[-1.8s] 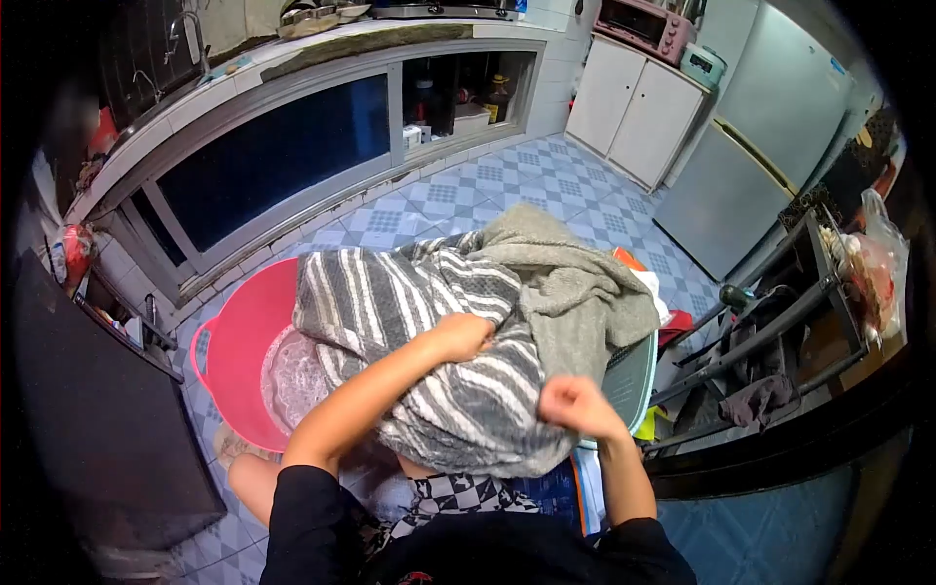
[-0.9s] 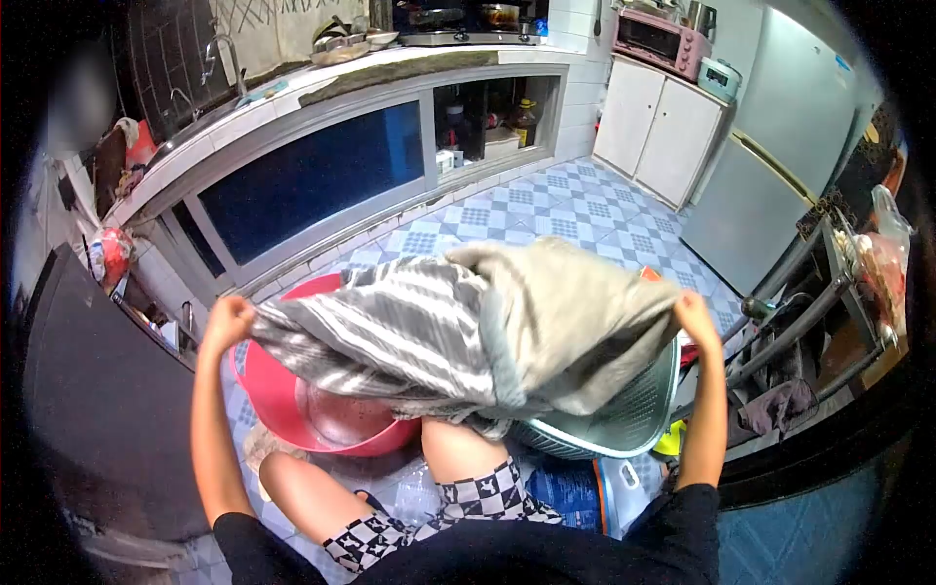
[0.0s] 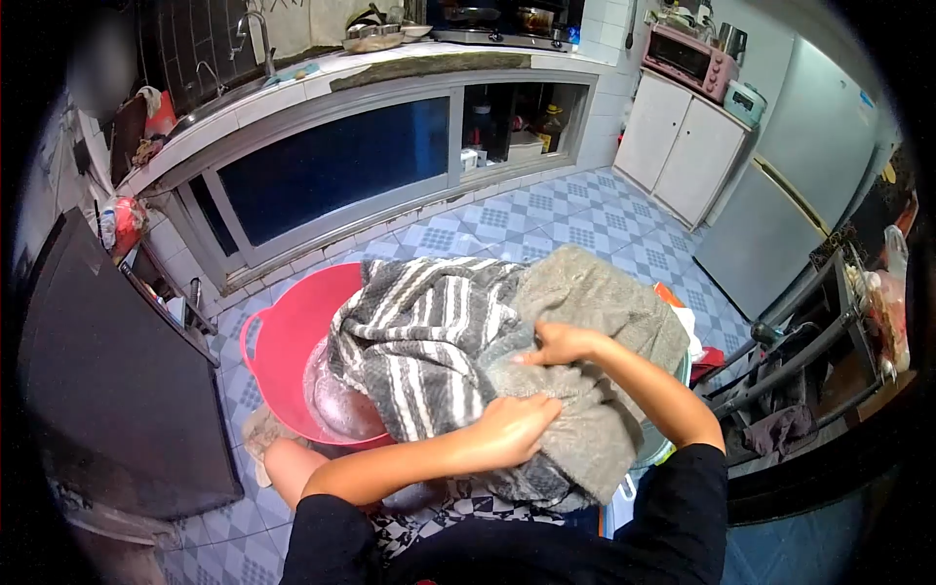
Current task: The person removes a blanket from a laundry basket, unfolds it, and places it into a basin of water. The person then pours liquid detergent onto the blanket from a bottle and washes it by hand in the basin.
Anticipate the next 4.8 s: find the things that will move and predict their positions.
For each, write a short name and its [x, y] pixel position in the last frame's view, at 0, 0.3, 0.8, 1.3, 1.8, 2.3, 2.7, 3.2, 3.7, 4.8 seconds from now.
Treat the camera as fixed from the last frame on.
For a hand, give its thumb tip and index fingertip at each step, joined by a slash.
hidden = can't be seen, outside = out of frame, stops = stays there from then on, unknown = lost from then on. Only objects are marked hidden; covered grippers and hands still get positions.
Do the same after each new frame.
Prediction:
grey striped fleece blanket: [497, 358] [506, 374] [543, 372] [463, 266] [392, 277] [454, 251] [382, 258] [394, 201] [410, 271] [453, 326]
left hand: [531, 437]/[547, 414] [473, 491]/[511, 472] [505, 306]/[502, 293] [177, 9]/[299, 2] [129, 62]/[131, 75] [249, 120]/[264, 114] [226, 87]/[226, 79] [109, 88]/[106, 86] [262, 295]/[253, 282] [374, 371]/[374, 368]
right hand: [516, 364]/[532, 328] [546, 372]/[543, 344] [708, 219]/[705, 213] outside [518, 424]/[555, 337] outside [377, 365]/[376, 338] [660, 228]/[668, 206] [637, 267]/[636, 242] [540, 377]/[542, 375]

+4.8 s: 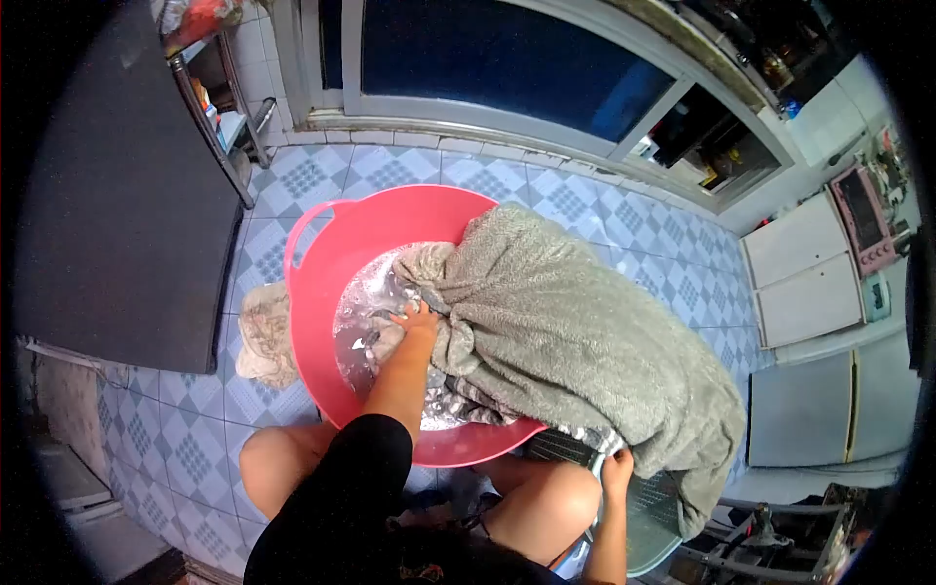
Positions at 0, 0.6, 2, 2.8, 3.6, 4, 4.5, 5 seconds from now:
grey striped fleece blanket: [556, 336] [588, 337] [538, 354] [513, 318] [517, 315] [521, 317] [521, 299] [522, 313]
left hand: [435, 323]/[434, 315] [455, 334]/[453, 324] [482, 326]/[522, 289] [416, 330]/[412, 322] [397, 337]/[387, 331] [402, 335]/[391, 329] [420, 322]/[406, 309] [549, 330]/[576, 303]
right hand: [606, 450]/[607, 445] [678, 450]/[664, 428] [531, 419]/[536, 407] [535, 367]/[546, 346] [455, 352]/[454, 340] [448, 353]/[445, 336] [462, 365]/[465, 352] [426, 382]/[429, 364]

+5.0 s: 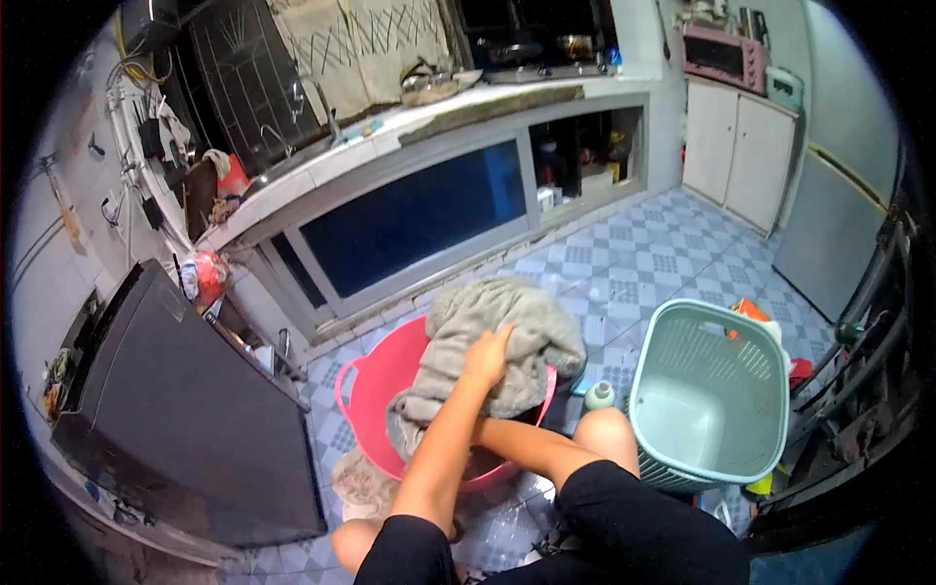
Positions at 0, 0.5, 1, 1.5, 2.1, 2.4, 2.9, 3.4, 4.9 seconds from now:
grey striped fleece blanket: [490, 358] [461, 377] [477, 382] [499, 402] [480, 385] [461, 378] [464, 402] [465, 413] [465, 413]
left hand: [501, 352]/[506, 327] [415, 429]/[404, 416] [461, 483]/[453, 476] [471, 487]/[470, 480] [470, 483]/[471, 478] [442, 433]/[434, 429] [465, 446]/[452, 436] [476, 479]/[470, 472] [453, 405]/[449, 403]
right hand: [468, 443]/[467, 433] [480, 429]/[472, 412] [511, 472]/[518, 457] [530, 481]/[531, 472] [516, 466]/[522, 460] [474, 425]/[476, 418] [498, 433]/[479, 412] [502, 463]/[490, 465] [466, 421]/[467, 417]

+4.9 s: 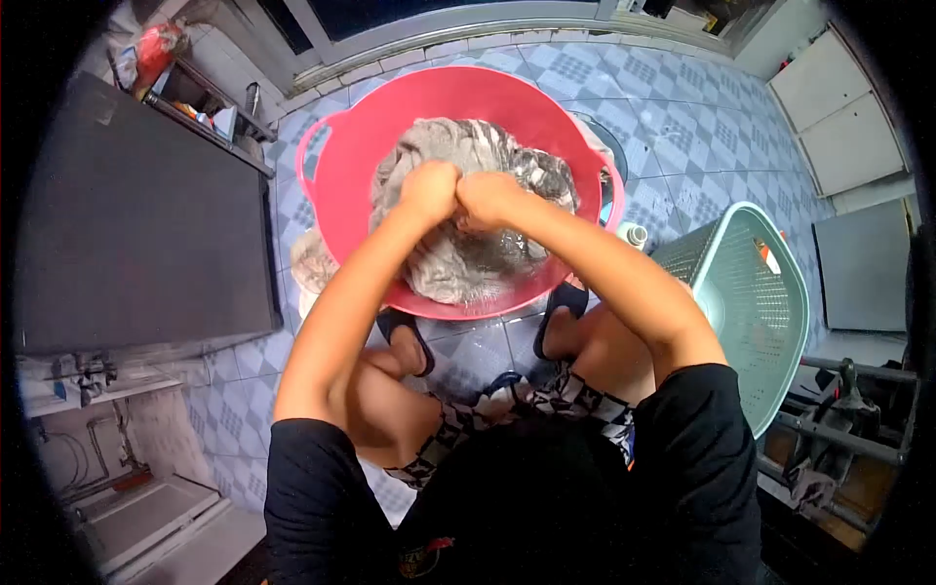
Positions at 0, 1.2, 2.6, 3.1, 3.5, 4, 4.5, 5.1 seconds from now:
grey striped fleece blanket: [471, 212] [457, 189] [467, 193] [466, 203] [452, 202] [458, 201] [466, 217] [461, 216]
left hand: [456, 196]/[451, 192] [445, 181]/[444, 178] [455, 189]/[454, 178] [450, 185]/[446, 170] [449, 187]/[441, 141] [444, 241]/[439, 201] [447, 223]/[446, 222] [462, 225]/[457, 209]
right hand: [470, 224]/[472, 217] [492, 354]/[491, 352] [473, 296]/[478, 296] [449, 323]/[453, 320] [455, 341]/[477, 341] [502, 243]/[507, 203] [492, 261]/[498, 258] [510, 240]/[515, 236]

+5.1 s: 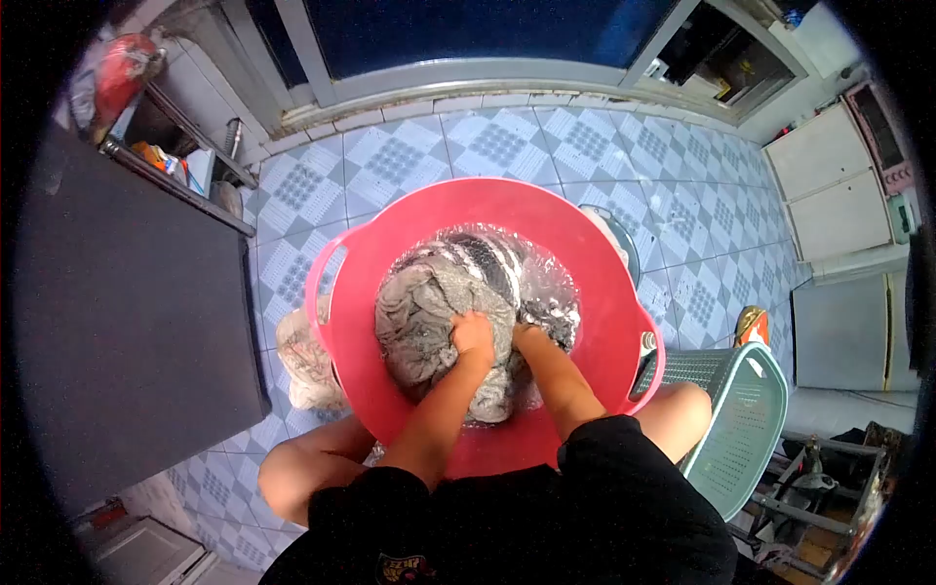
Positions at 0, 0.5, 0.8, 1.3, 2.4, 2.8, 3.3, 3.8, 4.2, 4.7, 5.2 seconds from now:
grey striped fleece blanket: [471, 319] [486, 340] [481, 331] [469, 322] [477, 338] [484, 350] [479, 325] [476, 328] [477, 316] [481, 329] [478, 329]
left hand: [478, 338]/[472, 319] [462, 389]/[451, 366] [453, 412]/[448, 387] [466, 386]/[463, 379] [462, 322]/[461, 263] [462, 383]/[462, 363] [472, 422]/[464, 400] [462, 406]/[458, 395] [468, 408]/[462, 397] [475, 343]/[467, 335] [485, 316]/[476, 317]
right hand: [518, 342]/[521, 335] [539, 395]/[542, 390] [524, 409]/[530, 401] [495, 390]/[496, 389] [488, 316]/[495, 265] [499, 392]/[486, 352] [503, 417]/[489, 397] [481, 399]/[479, 402] [483, 406]/[488, 401] [493, 342]/[497, 332] [478, 304]/[488, 307]

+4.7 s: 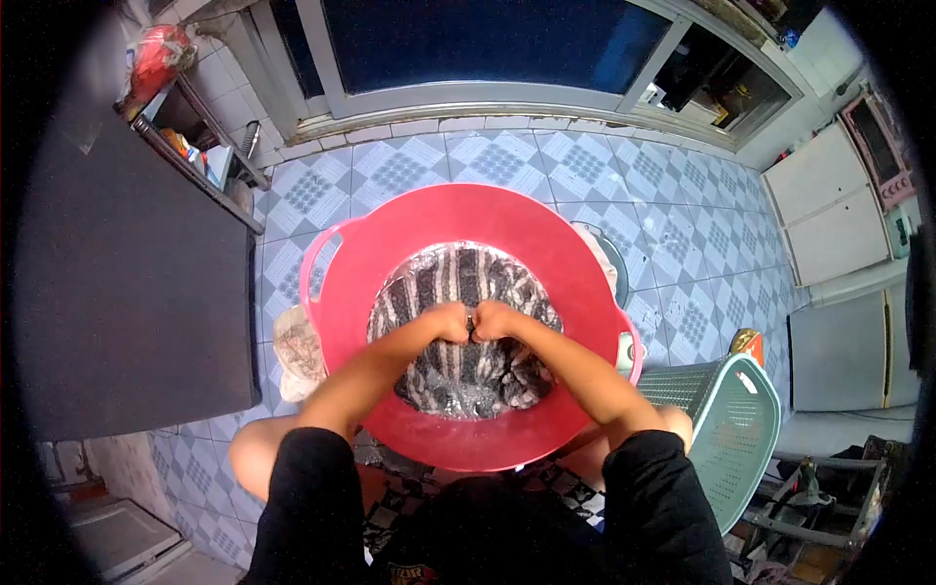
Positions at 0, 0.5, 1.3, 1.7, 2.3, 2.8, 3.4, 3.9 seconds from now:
grey striped fleece blanket: [465, 329] [465, 336] [463, 330] [466, 334] [460, 338] [462, 330] [463, 335] [462, 352]
left hand: [459, 343]/[452, 335] [472, 322]/[465, 324] [460, 329]/[453, 323] [421, 361]/[414, 359] [422, 366]/[413, 355] [429, 350]/[424, 343] [454, 355]/[446, 324] [464, 304]/[470, 301]
right hand: [476, 342]/[481, 333] [467, 309]/[476, 314] [479, 328]/[485, 323] [535, 388]/[535, 382] [501, 349]/[502, 347] [498, 350]/[504, 342] [470, 330]/[484, 327] [517, 265]/[517, 292]

